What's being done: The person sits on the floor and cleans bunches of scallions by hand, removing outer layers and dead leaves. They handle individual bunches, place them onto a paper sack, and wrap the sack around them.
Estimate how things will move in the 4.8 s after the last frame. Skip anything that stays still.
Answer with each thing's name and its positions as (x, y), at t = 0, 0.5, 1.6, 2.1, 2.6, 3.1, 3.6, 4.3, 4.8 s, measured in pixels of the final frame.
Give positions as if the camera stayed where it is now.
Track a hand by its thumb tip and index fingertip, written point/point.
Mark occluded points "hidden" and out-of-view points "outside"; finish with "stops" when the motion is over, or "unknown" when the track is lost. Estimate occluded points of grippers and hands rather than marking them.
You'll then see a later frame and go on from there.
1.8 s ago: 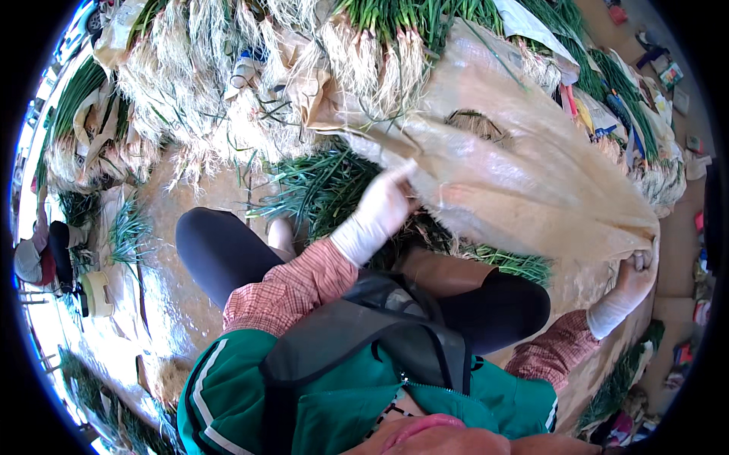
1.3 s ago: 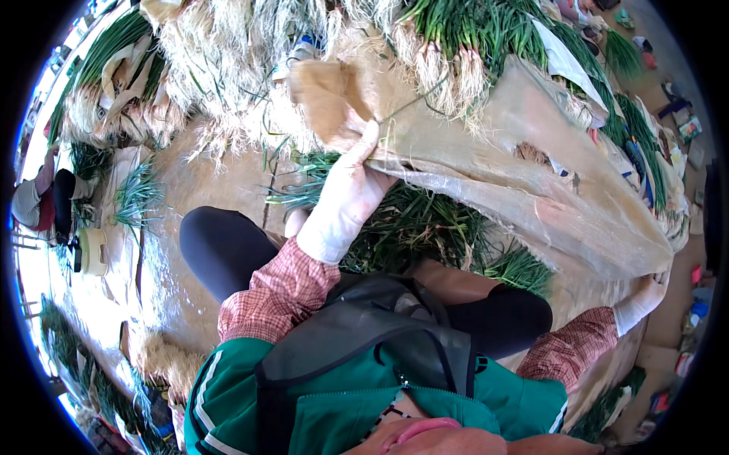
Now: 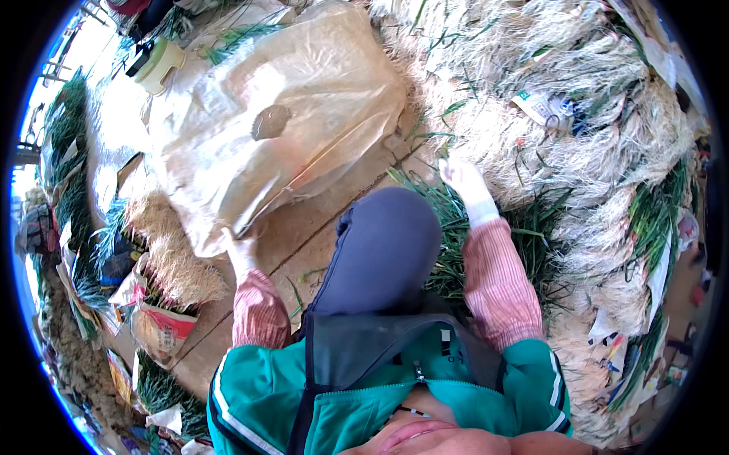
tan sack with a hole: (273, 123) (298, 139) (390, 110) stops
small bunch of scallions: hidden hidden hidden hidden (612, 260) (602, 234) (601, 240) (594, 227) (598, 220)
large bunch of scallions: (649, 214) (649, 214) (651, 248) (645, 251) (640, 274) stops
left hand: (224, 224)/(236, 218) (315, 211)/(309, 197) (626, 235)/(635, 231) (612, 278)/(610, 265) (590, 260)/(592, 250) (590, 249)/(588, 255) (581, 255)/(574, 267) (581, 252)/(578, 261) (594, 253)/(593, 252)
right hand: (456, 159)/(451, 158) (475, 246)/(474, 242) (600, 201)/(637, 202) (641, 303)/(659, 290) (603, 284)/(612, 282) (576, 289)/(573, 284) (586, 249)/(583, 247) (600, 275)/(595, 280) (581, 274)/(588, 274)

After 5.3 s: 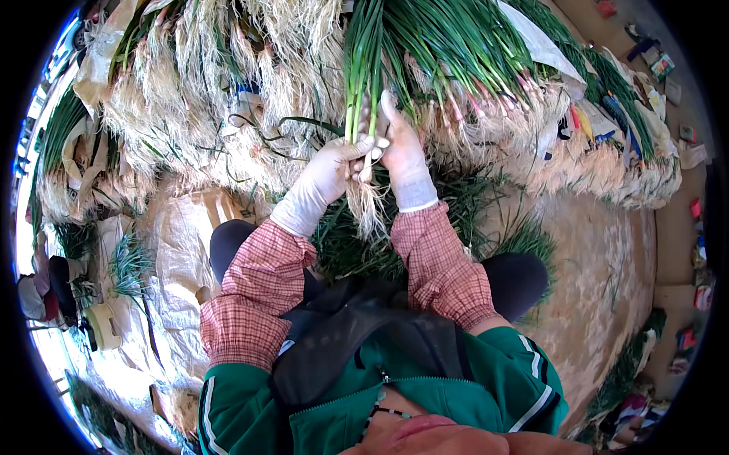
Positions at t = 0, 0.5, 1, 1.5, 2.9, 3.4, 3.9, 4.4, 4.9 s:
small bunch of scallions: (362, 108) (338, 109) (351, 116) (348, 130) (356, 137) (351, 136) (352, 137) (372, 135) (387, 115)
left hand: (371, 139)/(383, 146) (343, 128)/(359, 132) (343, 136)/(361, 139) (357, 158)/(377, 166) (367, 166)/(376, 174) (363, 167)/(371, 175) (357, 167)/(366, 172) (388, 168)/(394, 174) (408, 147)/(422, 150)
right hand: (386, 94)/(367, 98) (405, 141)/(395, 135) (407, 107)/(399, 105) (411, 206)/(410, 199) (400, 150)/(395, 137) (374, 153)/(375, 157) (364, 134)/(356, 126) (414, 151)/(410, 148) (554, 266)/(555, 267)

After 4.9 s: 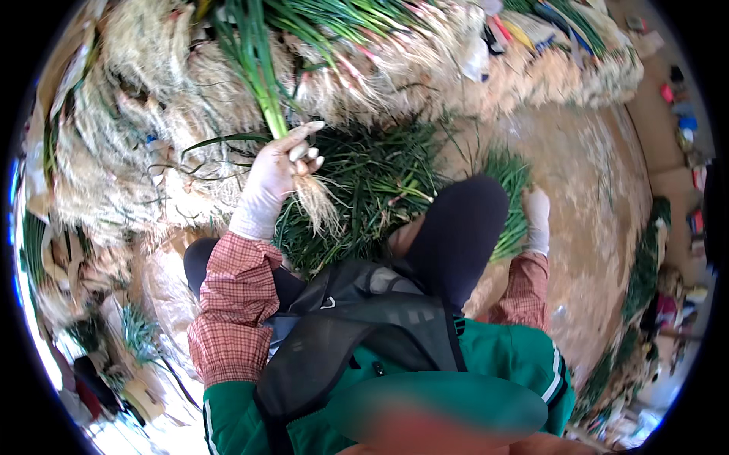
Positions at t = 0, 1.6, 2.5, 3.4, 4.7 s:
small bunch of scallions: (270, 108) (236, 112) (267, 108) (258, 112) (275, 103)
left hand: (301, 129)/(319, 125) (259, 128)/(252, 121) (290, 138)/(282, 133) (283, 136)/(287, 132) (304, 126)/(301, 130)
right hand: (525, 183)/(527, 183) (347, 132)/(342, 127) (300, 122)/(294, 126) (309, 88)/(295, 89) (304, 104)/(297, 108)

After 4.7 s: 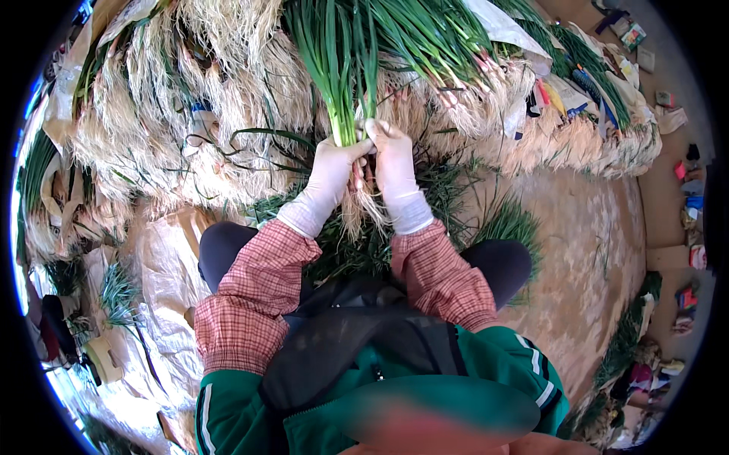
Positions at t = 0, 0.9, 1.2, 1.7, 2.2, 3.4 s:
small bunch of scallions: (346, 110) (346, 112) (339, 114) (351, 108) (328, 108) (312, 112)
left hand: (369, 141)/(364, 144) (372, 138)/(377, 138) (360, 143)/(360, 148) (371, 142)/(380, 139) (356, 138)/(365, 131) (340, 139)/(343, 131)
right hand: (373, 121)/(364, 122) (398, 130)/(394, 133) (389, 133)/(384, 131) (381, 137)/(381, 148) (395, 134)/(393, 139) (391, 112)/(377, 111)

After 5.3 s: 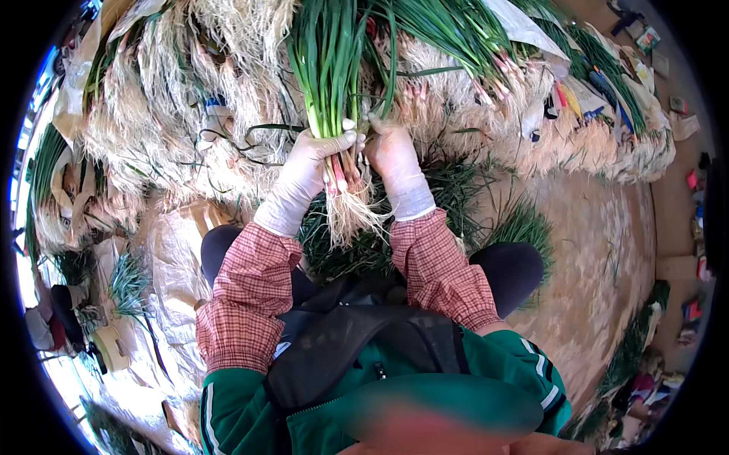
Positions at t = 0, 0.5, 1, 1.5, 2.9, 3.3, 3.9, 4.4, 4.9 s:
small bunch of scallions: (331, 111) (318, 113) (334, 114) (339, 115) (360, 114) (353, 113) (348, 117) (349, 122) (357, 112)
left hand: (351, 134)/(354, 130) (324, 127)/(333, 117) (350, 140)/(360, 127) (363, 145)/(364, 136) (382, 144)/(385, 143) (376, 142)/(378, 132) (364, 144)/(366, 137) (364, 154)/(365, 139) (367, 141)/(374, 128)
right hand: (369, 113)/(363, 115) (377, 110)/(367, 104) (412, 109)/(417, 110) (373, 124)/(364, 124) (410, 161)/(412, 149) (432, 210)/(435, 213) (397, 144)/(393, 148) (401, 130)/(405, 119) (474, 120)/(473, 121)

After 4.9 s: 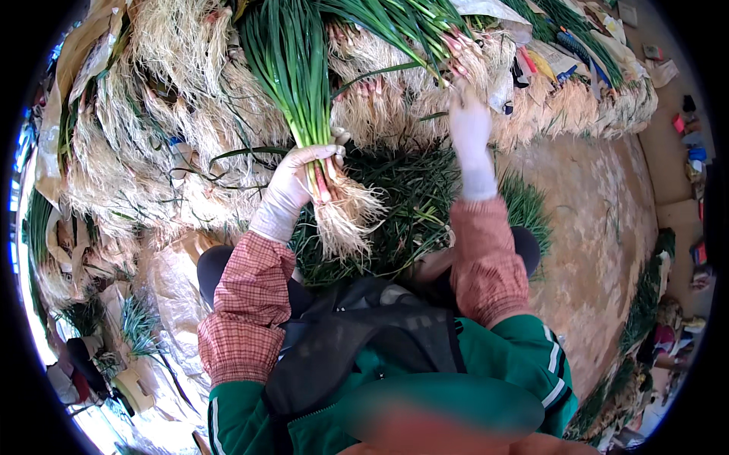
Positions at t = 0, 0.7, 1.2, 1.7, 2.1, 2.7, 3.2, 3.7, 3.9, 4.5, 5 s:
small bunch of scallions: (310, 123) (319, 126) (317, 135) (306, 120) (310, 127) (303, 131) (301, 133) (299, 119) (296, 118) (278, 102) (266, 114)
left hand: (325, 150)/(331, 135) (337, 153)/(340, 141) (340, 162)/(346, 144) (321, 148)/(337, 111) (325, 154)/(334, 136) (317, 155)/(325, 135) (308, 149)/(318, 125) (314, 131)/(323, 112) (314, 130)/(323, 114) (291, 114)/(299, 97) (261, 127)/(286, 89)
right hand: (435, 105)/(435, 105) (353, 147)/(348, 152) (364, 135)/(368, 134) (448, 97)/(445, 93) (358, 157)/(353, 162) (368, 153)/(361, 159) (370, 186)/(374, 178) (361, 189)/(364, 170) (370, 201)/(373, 189) (461, 207)/(453, 202) (455, 33)/(454, 35)

